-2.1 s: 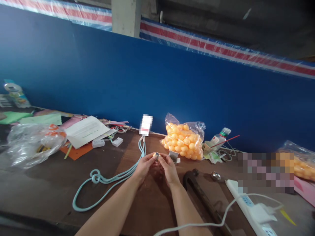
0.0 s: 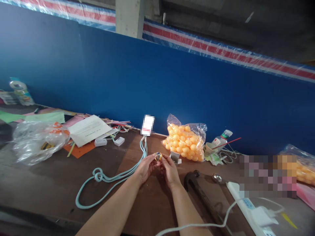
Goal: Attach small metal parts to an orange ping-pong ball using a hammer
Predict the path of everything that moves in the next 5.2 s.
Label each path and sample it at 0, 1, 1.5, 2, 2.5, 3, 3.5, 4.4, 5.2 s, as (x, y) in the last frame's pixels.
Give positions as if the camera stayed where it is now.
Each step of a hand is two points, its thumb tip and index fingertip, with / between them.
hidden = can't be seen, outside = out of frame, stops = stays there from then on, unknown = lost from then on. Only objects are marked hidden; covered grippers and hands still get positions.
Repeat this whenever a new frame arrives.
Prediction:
claw hammer: (202, 195) (202, 195) (202, 192) (196, 189) (170, 177) (170, 176) (170, 177) (167, 176) (164, 178)
right hand: (163, 158)/(160, 155) (168, 156)/(166, 153) (202, 191)/(205, 186) (197, 194)/(196, 194) (174, 183)/(169, 182) (172, 183)/(169, 182) stops

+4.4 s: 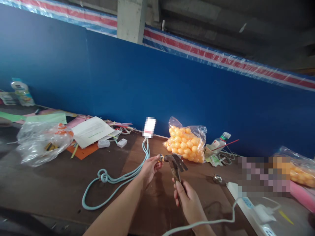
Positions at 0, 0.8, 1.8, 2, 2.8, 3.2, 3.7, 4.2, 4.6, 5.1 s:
claw hammer: (177, 174) (176, 175) (206, 194) stops
right hand: (177, 182)/(173, 184) (177, 181)/(172, 182) (209, 200)/(209, 196) (204, 186)/(202, 179) (175, 160)/(174, 160) (176, 159)/(175, 160) (172, 157)/(171, 156) (169, 160)/(168, 159) (167, 161)/(165, 160) (166, 162)/(164, 159)

